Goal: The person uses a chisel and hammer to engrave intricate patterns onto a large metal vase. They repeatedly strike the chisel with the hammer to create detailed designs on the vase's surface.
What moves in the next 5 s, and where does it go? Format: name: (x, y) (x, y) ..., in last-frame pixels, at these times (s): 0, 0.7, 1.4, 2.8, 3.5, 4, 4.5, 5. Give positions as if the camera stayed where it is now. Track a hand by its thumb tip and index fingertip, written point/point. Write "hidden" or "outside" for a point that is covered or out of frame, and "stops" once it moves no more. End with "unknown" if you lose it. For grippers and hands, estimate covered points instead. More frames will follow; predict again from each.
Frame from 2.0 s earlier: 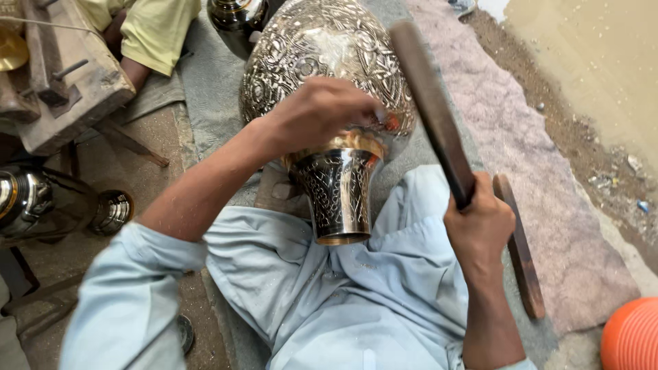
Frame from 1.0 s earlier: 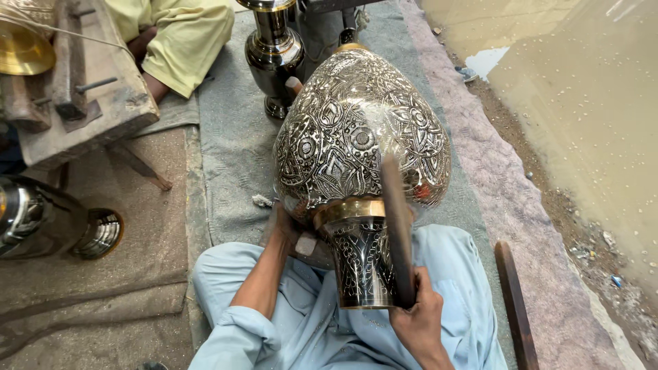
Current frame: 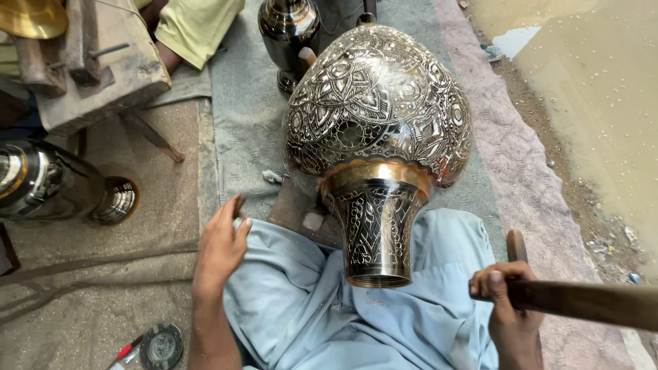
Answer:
small metal chisel: (237, 208) (378, 122) (407, 118) (407, 122) (403, 127) (411, 122) (410, 122) (423, 119)
flat wooden hammer stick: (581, 301) (512, 177) (524, 135) (531, 119) (513, 140) (620, 177) (502, 132) (619, 156)
left hand: (248, 217)/(238, 194) (396, 131)/(390, 115) (412, 138)/(411, 110) (414, 137)/(414, 114) (419, 137)/(419, 113) (420, 140)/(425, 114) (414, 136)/(418, 114) (416, 136)/(429, 111)
right hand: (488, 273)/(491, 278) (495, 224)/(516, 232) (573, 183)/(575, 169) (585, 162)/(589, 153) (578, 156)/(587, 150) (570, 169)/(577, 161) (565, 185)/(564, 163) (538, 157)/(554, 149)

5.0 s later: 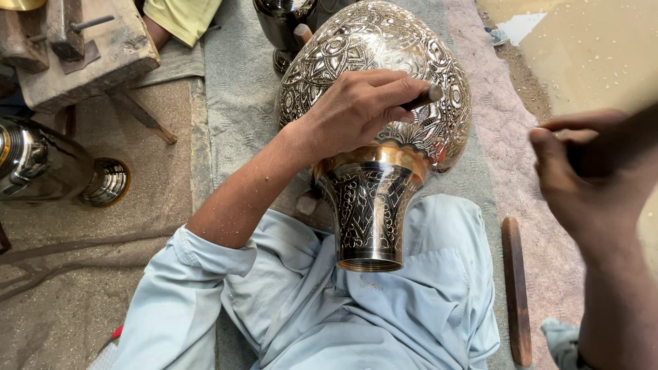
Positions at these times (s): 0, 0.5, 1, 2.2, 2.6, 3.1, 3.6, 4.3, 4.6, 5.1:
small metal chisel: (422, 99) (421, 95) (412, 103) (394, 117) (371, 107) (392, 86) (383, 80) (376, 87) (373, 85) (372, 91)
flat wooden hammer stick: (622, 142) (523, 89) (502, 109) (534, 105) (500, 104) outside (520, 20) (497, 24) (410, 52) (392, 34)
left hand: (414, 117)/(428, 90) (413, 118)/(421, 91) (409, 111)/(413, 90) (401, 131)/(399, 109) (382, 97)/(378, 88) (406, 99)/(396, 72) (401, 95)/(383, 83) (391, 99)/(379, 92) (391, 101)/(375, 88) (389, 103)/(372, 94)
right hand: (538, 142)/(555, 133) (531, 131)/(536, 120) (547, 170)/(560, 166) (552, 181)/(559, 163) (544, 183)/(559, 177) (594, 108)/(610, 131) (546, 76)/(556, 68) (551, 90)/(556, 74) (547, 83)/(548, 70) (550, 96)/(552, 83)

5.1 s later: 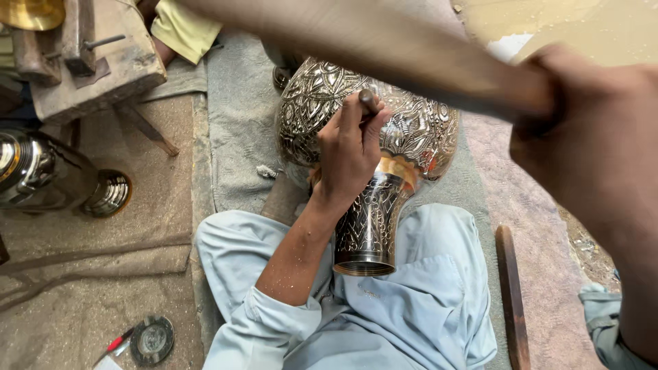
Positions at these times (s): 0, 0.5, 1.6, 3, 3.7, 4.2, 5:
small metal chisel: (368, 103) (364, 127) hidden hidden hidden (360, 140) (287, 129)
flat wooden hammer stick: (386, 51) (394, 101) (410, 126) (431, 150) (414, 149) (406, 172) (468, 175)
left hand: (384, 114)/(368, 105) (383, 117)/(370, 109) (372, 136)/(365, 134) (375, 148)/(362, 140) (378, 147)/(368, 140) (379, 144)/(369, 137) (313, 128)/(297, 118)
right hand: (528, 106)/(529, 95) (523, 117)/(520, 103) (547, 156)/(549, 118) (549, 167)/(544, 139) (551, 177)/(544, 139) (543, 181)/(538, 138) (523, 214)/(526, 208)

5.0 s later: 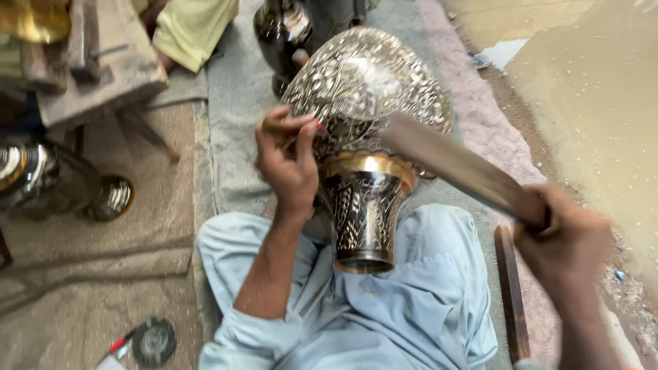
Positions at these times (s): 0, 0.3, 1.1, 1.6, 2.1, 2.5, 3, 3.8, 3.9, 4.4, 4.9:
small metal chisel: (288, 126) (319, 111) hidden hidden hidden (338, 141) hidden hidden hidden (338, 128) (414, 127)
flat wooden hammer stick: (468, 173) (432, 203) (376, 123) (376, 145) (355, 157) (314, 187) (342, 165) (323, 173) (368, 160) (504, 131) (467, 213)
left hand: (313, 125)/(297, 115) (345, 119)/(333, 111) (352, 144)/(346, 142) (353, 151)/(351, 142) (351, 154)/(349, 142) (350, 152)/(346, 144) (356, 157)/(346, 141) (351, 155)/(343, 134) (352, 153)/(346, 137) (352, 132)/(341, 123) (405, 142)/(429, 124)
right hand: (523, 211)/(526, 205) (413, 253)/(427, 246) (506, 173)/(512, 153) (499, 151)/(514, 139) (486, 151)/(492, 133) (471, 164)/(465, 128) (484, 156)/(475, 121) (467, 167)/(464, 126) (489, 167)/(489, 135) (481, 193)/(505, 182) (421, 244)/(423, 252)

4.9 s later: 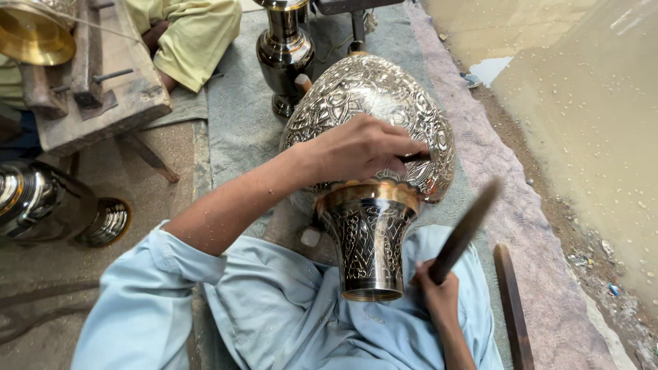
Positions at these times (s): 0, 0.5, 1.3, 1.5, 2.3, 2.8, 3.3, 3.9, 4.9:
small metal chisel: (415, 156) (416, 168) (411, 177) (415, 172) (412, 177) (412, 185) (412, 181) (412, 188) (412, 168)
flat wooden hammer stick: (465, 231) (469, 196) (568, 231) (463, 196) (549, 231) (565, 288) (471, 216) (544, 238) (565, 268)
left hand: (407, 171)/(430, 153) (397, 178)/(421, 161) (393, 182)/(418, 174) (395, 179)/(421, 166) (396, 183)/(424, 176) (394, 184)/(419, 182) (393, 186)/(424, 178) (391, 192)/(420, 187) (395, 178)/(420, 165)
right hand: (421, 263)/(423, 271) (470, 250)/(482, 243) (452, 239)/(465, 241) (458, 248)/(485, 236) (463, 236)/(472, 236) (460, 236)/(472, 238) (458, 240)/(466, 241) (459, 235)/(468, 235) (484, 251)/(488, 253)

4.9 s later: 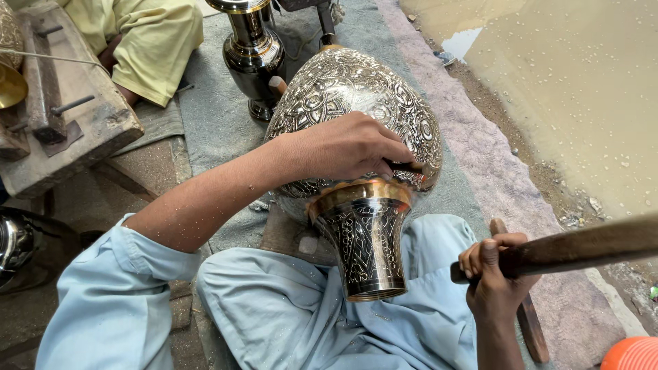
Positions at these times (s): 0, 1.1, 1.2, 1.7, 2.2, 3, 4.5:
small metal chisel: (407, 168) (416, 131) (419, 136) (421, 142) (423, 141) (422, 152) (252, 238)
flat wooden hammer stick: (571, 250) (579, 239) (587, 232) (509, 127) (595, 179) (581, 179) (589, 262)
left hand: (391, 179)/(415, 163) (404, 152)/(422, 130) (404, 155)/(425, 132) (405, 159)/(423, 144) (406, 156)/(428, 138) (404, 164)/(428, 146) (287, 236)/(260, 224)
right hand: (488, 240)/(492, 241) (518, 223)/(524, 237) (506, 222)/(523, 232) (474, 180)/(489, 169) (495, 200)/(501, 196) (485, 186)/(496, 178) (525, 297)/(530, 300)

